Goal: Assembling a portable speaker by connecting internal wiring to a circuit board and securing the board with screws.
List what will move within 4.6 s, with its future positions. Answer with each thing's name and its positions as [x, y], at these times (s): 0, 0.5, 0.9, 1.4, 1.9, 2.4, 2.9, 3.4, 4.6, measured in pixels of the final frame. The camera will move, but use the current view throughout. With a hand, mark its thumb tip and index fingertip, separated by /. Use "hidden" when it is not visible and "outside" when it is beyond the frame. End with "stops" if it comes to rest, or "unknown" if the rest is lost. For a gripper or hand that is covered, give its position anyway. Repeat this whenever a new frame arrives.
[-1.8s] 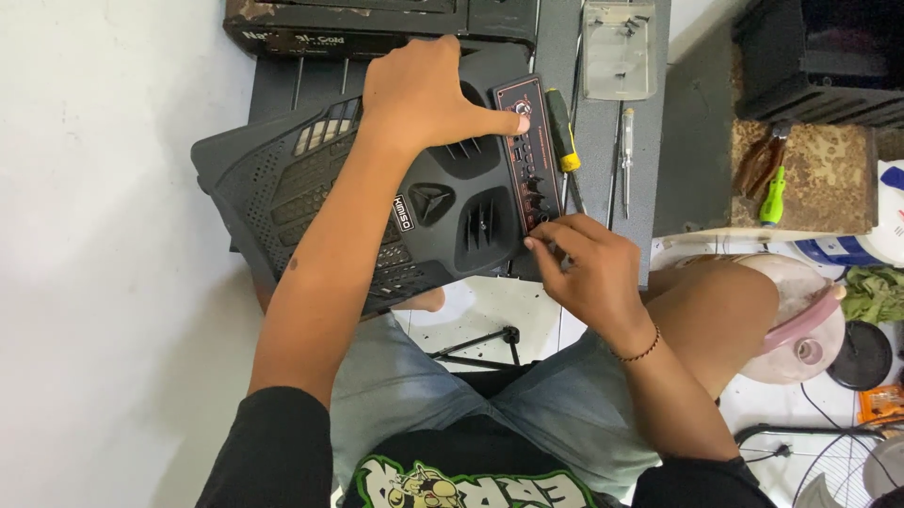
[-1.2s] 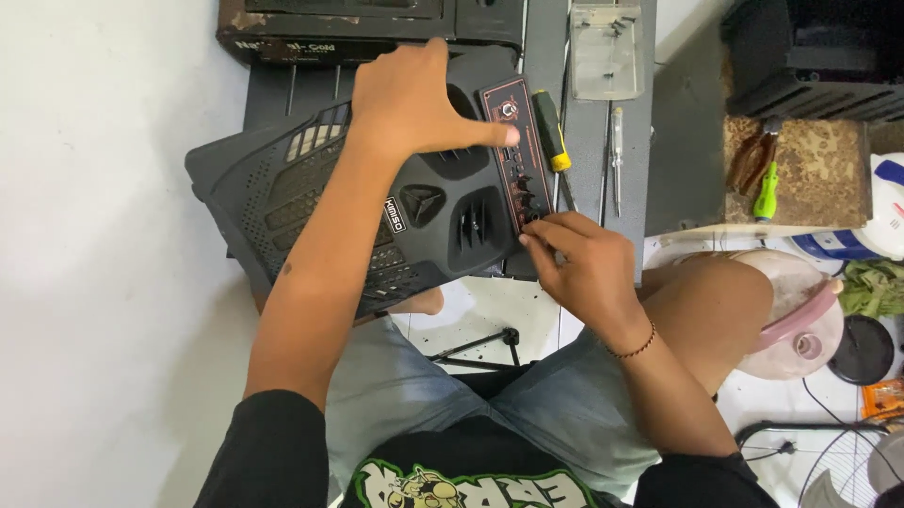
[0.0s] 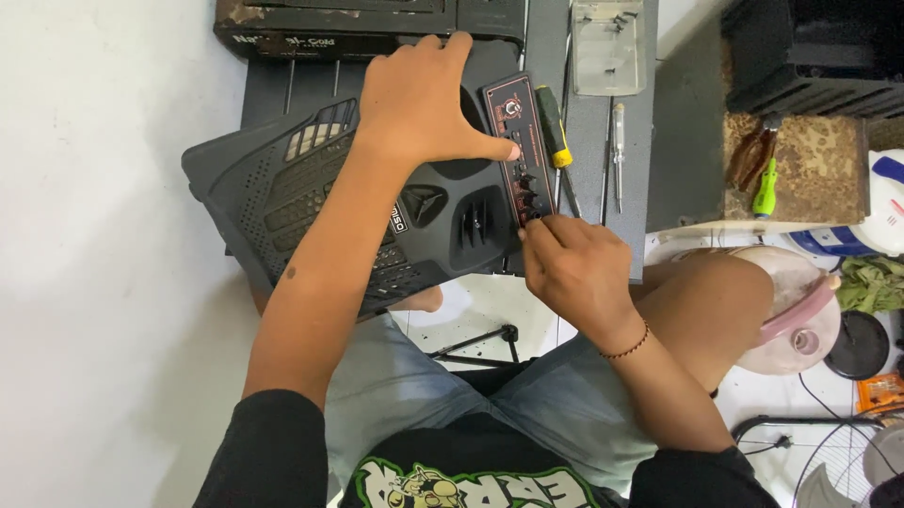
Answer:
yellow and dark green screwdriver: [559, 150] [559, 150] [559, 150] [559, 150] [562, 155] [666, 167] [631, 212] [625, 213] [620, 212]
right hand: [536, 227]/[533, 229] [534, 229]/[536, 228] [537, 233]/[533, 228] [531, 223]/[541, 236] [569, 137]/[585, 127] [656, 171]/[701, 124] [617, 223]/[735, 183] [607, 221]/[712, 184] [605, 217]/[660, 162]

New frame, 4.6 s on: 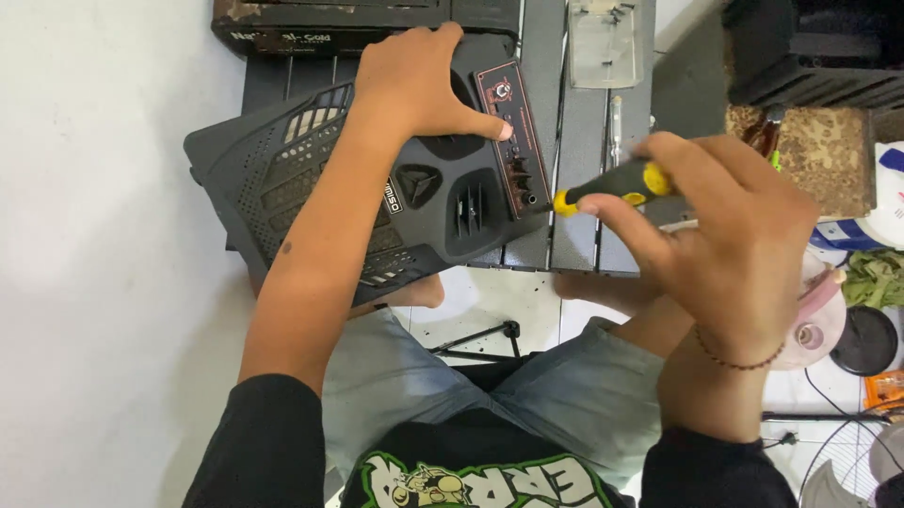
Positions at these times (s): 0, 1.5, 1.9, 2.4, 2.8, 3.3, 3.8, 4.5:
yellow and dark green screwdriver: [605, 190] [575, 212] [587, 193] [573, 205] [590, 202] [593, 202] [588, 202] [595, 197]
right hand: [591, 197]/[642, 139] [558, 217]/[598, 180] [589, 177]/[624, 140] [562, 220]/[596, 174] [575, 195]/[617, 161] [577, 181]/[629, 144] [595, 196]/[628, 164] [583, 185]/[632, 125]

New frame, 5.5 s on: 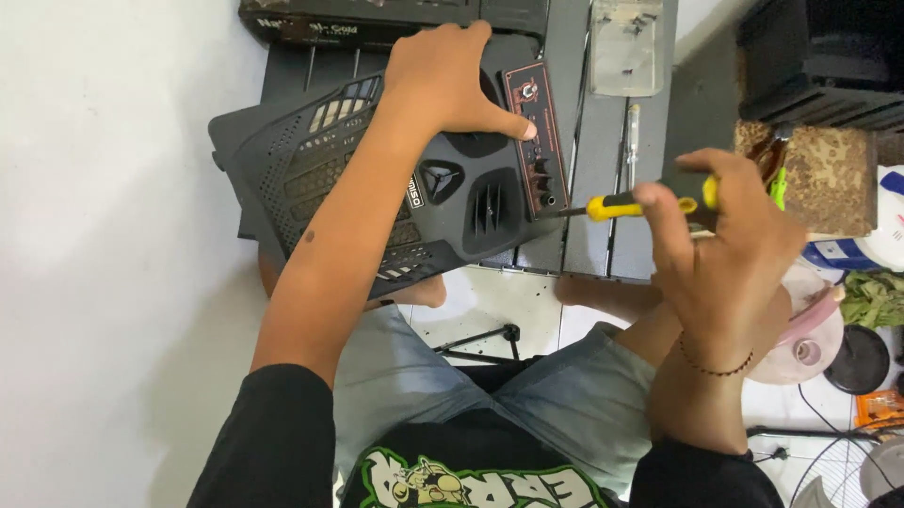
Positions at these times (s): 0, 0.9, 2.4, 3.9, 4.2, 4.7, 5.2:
yellow and dark green screwdriver: [627, 203] [617, 214] [609, 211] [571, 130] stops
right hand: [633, 180]/[683, 162] [618, 213]/[649, 184] [599, 227]/[636, 179] [549, 179]/[555, 162] [553, 182]/[553, 166] [542, 165]/[565, 188] [544, 172]/[561, 181]

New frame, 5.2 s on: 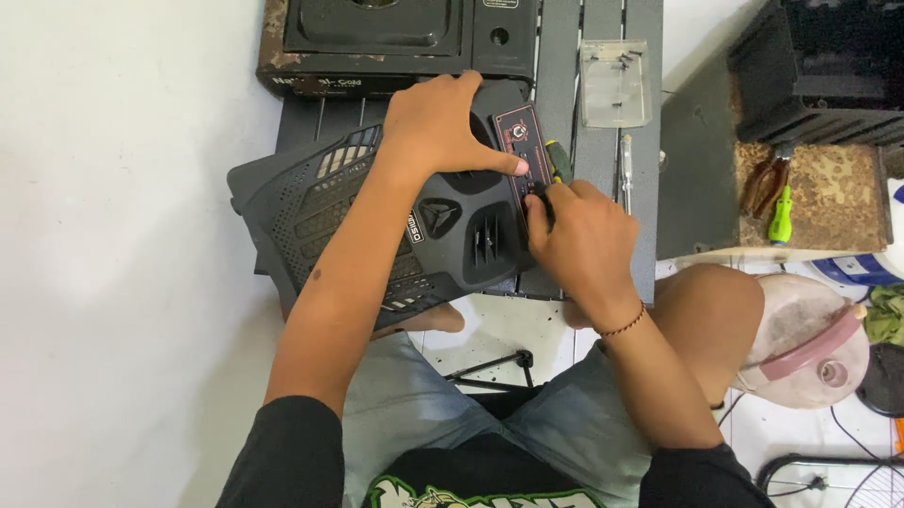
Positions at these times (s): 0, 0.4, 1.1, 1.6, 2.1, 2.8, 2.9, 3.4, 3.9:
right hand: [538, 200]/[555, 208] [537, 199]/[552, 200] [531, 192]/[555, 201] [518, 126]/[536, 128] [521, 117]/[545, 134] [522, 146]/[533, 132] [526, 153]/[530, 134] [522, 139]/[534, 131] [524, 152]/[531, 132]

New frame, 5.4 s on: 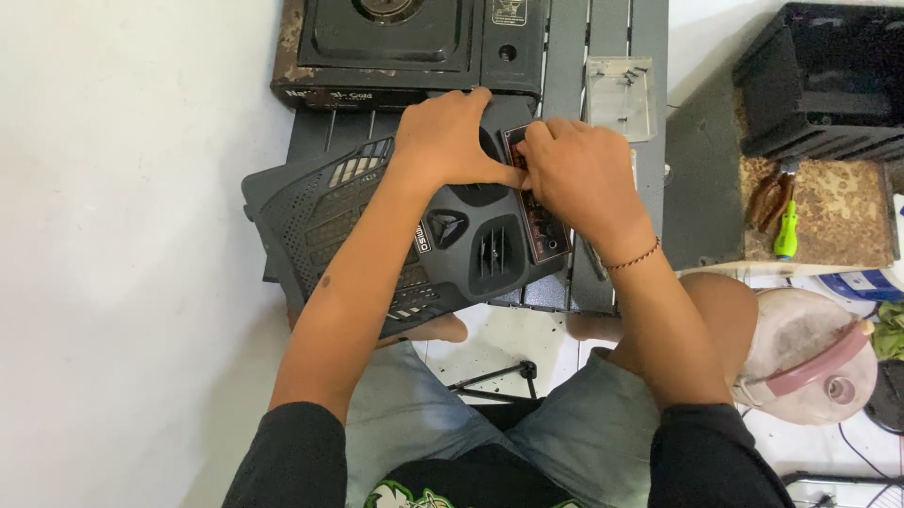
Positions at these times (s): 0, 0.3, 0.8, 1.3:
right hand: [523, 145]/[544, 150] [529, 131]/[549, 156] [655, 70]/[636, 66] [642, 80]/[608, 71]

